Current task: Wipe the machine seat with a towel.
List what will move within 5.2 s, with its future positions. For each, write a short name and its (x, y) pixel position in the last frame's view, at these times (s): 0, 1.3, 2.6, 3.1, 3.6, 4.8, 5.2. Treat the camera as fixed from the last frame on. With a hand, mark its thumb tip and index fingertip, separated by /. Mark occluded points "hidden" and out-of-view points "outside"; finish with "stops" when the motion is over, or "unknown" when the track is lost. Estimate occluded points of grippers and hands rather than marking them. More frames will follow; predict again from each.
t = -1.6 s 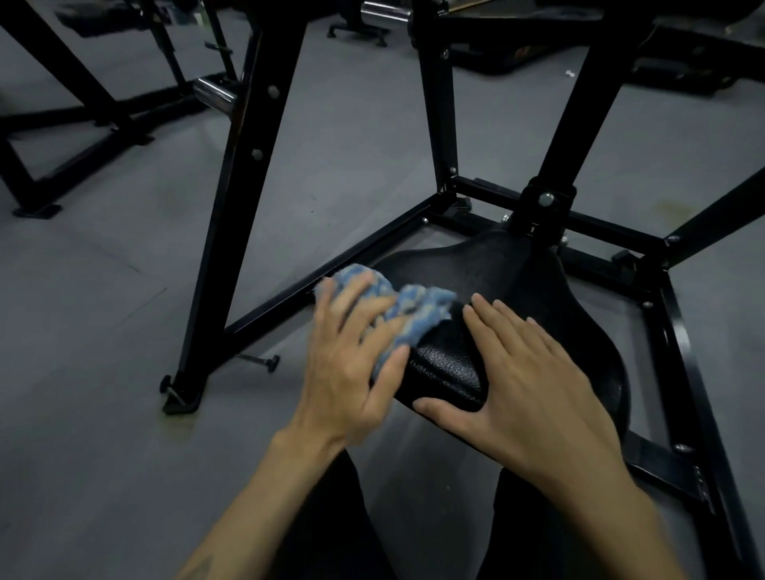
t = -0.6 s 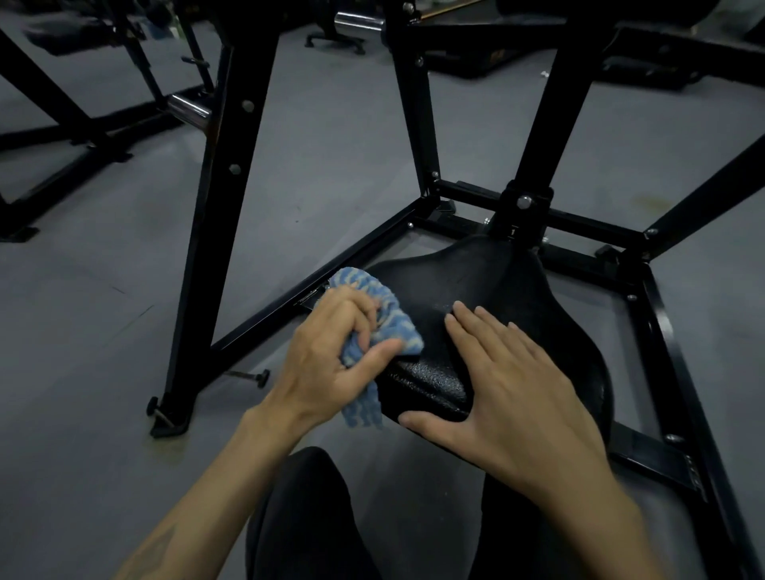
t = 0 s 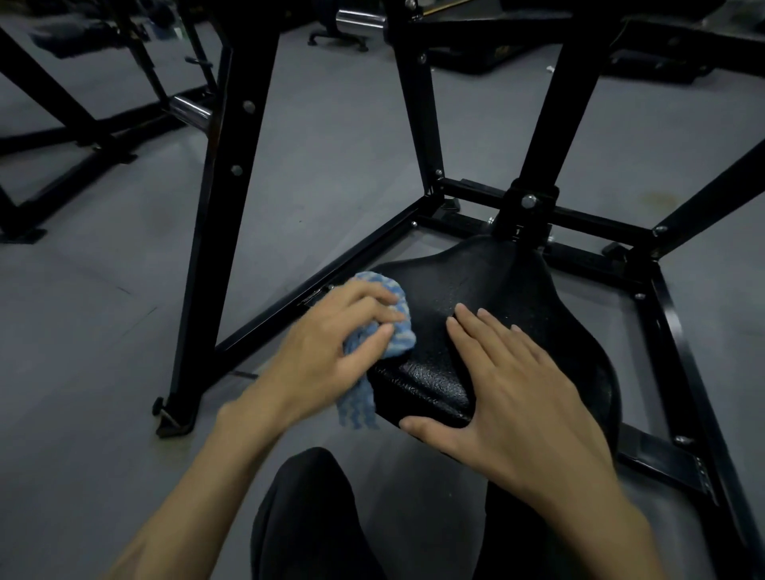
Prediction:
blue and white striped towel: (380, 328) (379, 335) (386, 317) (358, 308) (349, 306) (352, 351) (368, 351)
left hand: (390, 326)/(395, 324) (420, 279)/(428, 253) (419, 303)/(432, 287) (392, 278)/(400, 268) (374, 264)/(380, 263) (358, 344)/(352, 316) (359, 368)/(364, 330)
right hand: (403, 418)/(454, 332) (426, 372)/(458, 305) (431, 365)/(460, 318) (435, 367)/(461, 309) (388, 356)/(426, 300) (390, 370)/(429, 323) (419, 368)/(431, 331)

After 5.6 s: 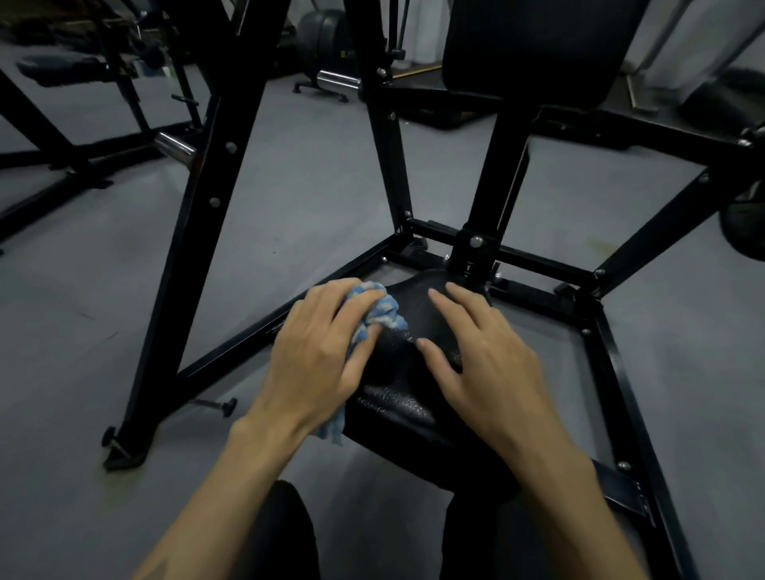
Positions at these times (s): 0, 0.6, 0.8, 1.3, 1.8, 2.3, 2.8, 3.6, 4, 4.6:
blue and white striped towel: (374, 315) (443, 165) (474, 87) outside outside outside outside outside outside outside
left hand: (372, 322)/(371, 293) (438, 174)/(434, 149) (467, 96)/(461, 71) outside outside outside outside outside outside outside
right hand: (424, 342)/(436, 293) (465, 211)/(483, 143) (501, 126)/(519, 54) outside outside outside outside outside outside outside

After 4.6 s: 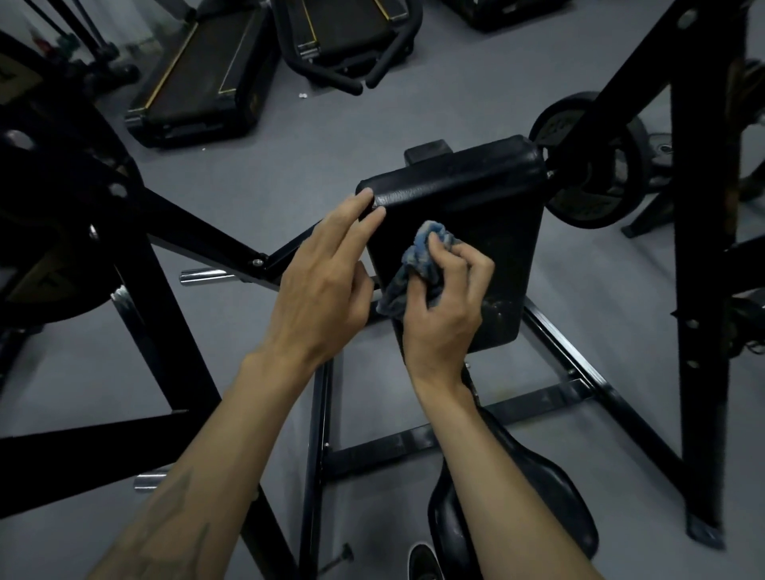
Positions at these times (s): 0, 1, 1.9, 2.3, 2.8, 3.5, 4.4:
blue and white striped towel: (418, 263) (422, 268) (414, 264) (413, 258) (414, 283) (434, 260) (423, 260)
left hand: (352, 266)/(373, 207) (366, 272)/(386, 206) (408, 201)/(418, 179) (433, 193)/(443, 168) (439, 204)/(483, 164) (416, 206)/(450, 169) (415, 207)/(443, 174)
right hand: (418, 269)/(435, 239) (410, 277)/(432, 253) (399, 275)/(411, 251) (382, 280)/(418, 255) (398, 309)/(436, 276) (411, 270)/(462, 254) (391, 262)/(451, 251)

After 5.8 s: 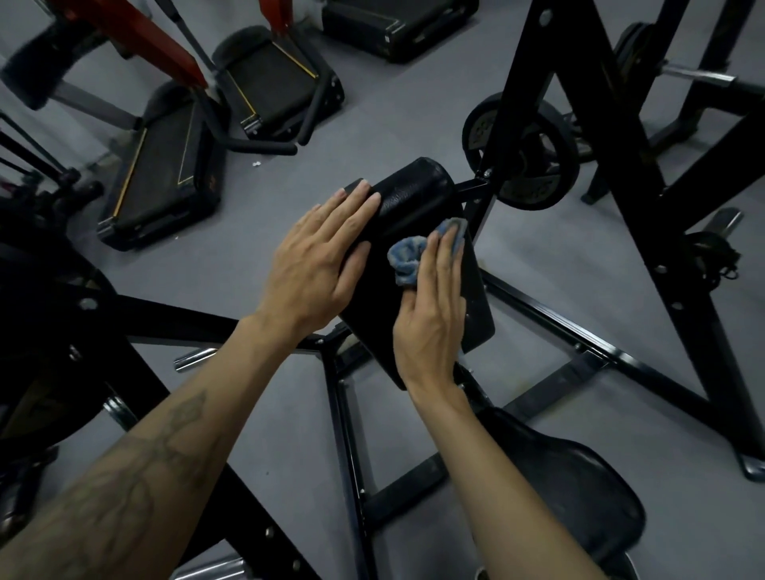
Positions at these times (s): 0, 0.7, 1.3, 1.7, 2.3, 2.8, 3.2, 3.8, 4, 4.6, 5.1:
blue and white striped towel: (421, 254) (439, 256) (434, 274) (446, 273) (441, 255) (437, 274) (430, 293) (418, 311) (391, 315) (377, 323) (383, 339)
left hand: (363, 240)/(369, 193) (370, 249)/(365, 200) (369, 248)/(366, 199) (367, 244)/(365, 198) (367, 242)/(364, 198) (369, 239)/(364, 198) (368, 245)/(364, 199) (365, 261)/(379, 218) (361, 259)/(385, 229) (365, 272)/(397, 248) (364, 267)/(401, 244)
right hand: (415, 280)/(442, 235) (432, 280)/(468, 240) (434, 294)/(465, 256) (450, 286)/(457, 255) (419, 280)/(449, 237) (406, 288)/(442, 252) (395, 299)/(441, 273) (382, 319)/(430, 290) (355, 321)/(402, 293) (342, 325)/(390, 307) (354, 339)/(400, 325)

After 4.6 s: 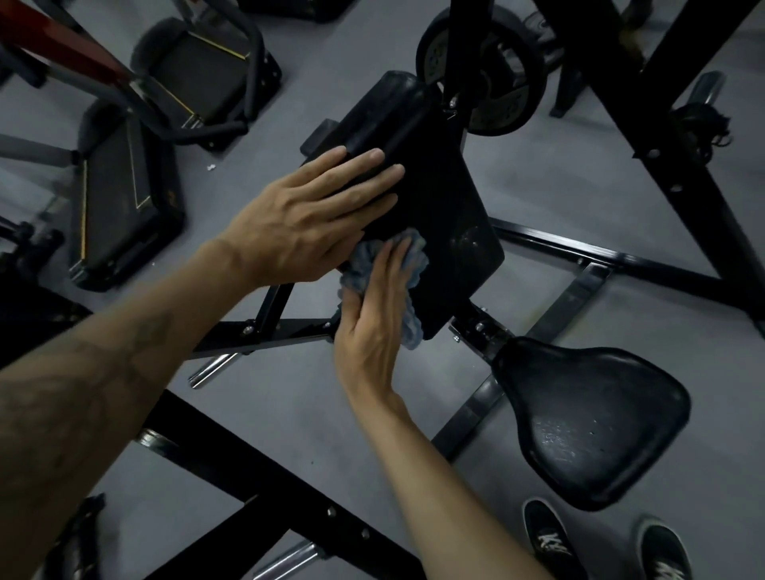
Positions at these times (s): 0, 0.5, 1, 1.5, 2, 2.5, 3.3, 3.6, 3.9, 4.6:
blue and white striped towel: (385, 270) (395, 287) (386, 289) (394, 276) (386, 293) (384, 277) (394, 275) (386, 281) (386, 301) (416, 276)
right hand: (350, 282)/(394, 250) (366, 294)/(409, 268) (354, 299)/(398, 267) (372, 285)/(415, 253) (356, 299)/(400, 269) (360, 283)/(399, 248) (380, 280)/(417, 250) (365, 286)/(403, 252) (367, 307)/(404, 278) (398, 274)/(442, 248)

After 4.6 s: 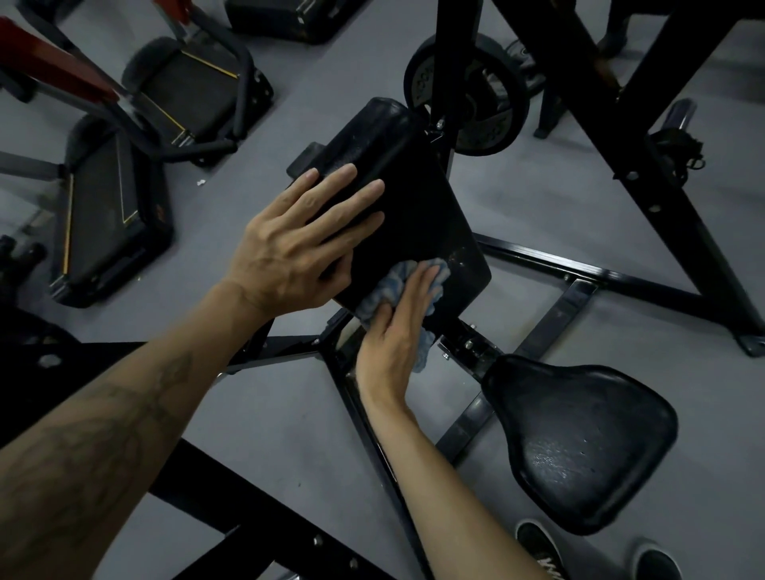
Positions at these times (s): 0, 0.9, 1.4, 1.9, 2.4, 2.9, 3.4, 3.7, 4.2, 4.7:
blue and white striped towel: (403, 297) (417, 293) (421, 279) (446, 246) (456, 253) (433, 289) (436, 283) (438, 293) (438, 302) (454, 280)
left hand: (345, 235)/(374, 200) (393, 227)/(408, 194) (400, 234)/(420, 197) (399, 232)/(422, 200) (401, 231)/(419, 200) (402, 232)/(419, 198) (406, 240)/(419, 199) (404, 239)/(418, 200) (407, 243)/(416, 200) (407, 245)/(416, 202)
right hand: (384, 295)/(428, 268) (397, 293)/(442, 263) (399, 272)/(440, 243) (421, 242)/(458, 203) (440, 250)/(477, 222) (412, 286)/(460, 255) (417, 281)/(461, 248) (421, 285)/(465, 265) (419, 300)/(462, 270) (440, 270)/(479, 251)

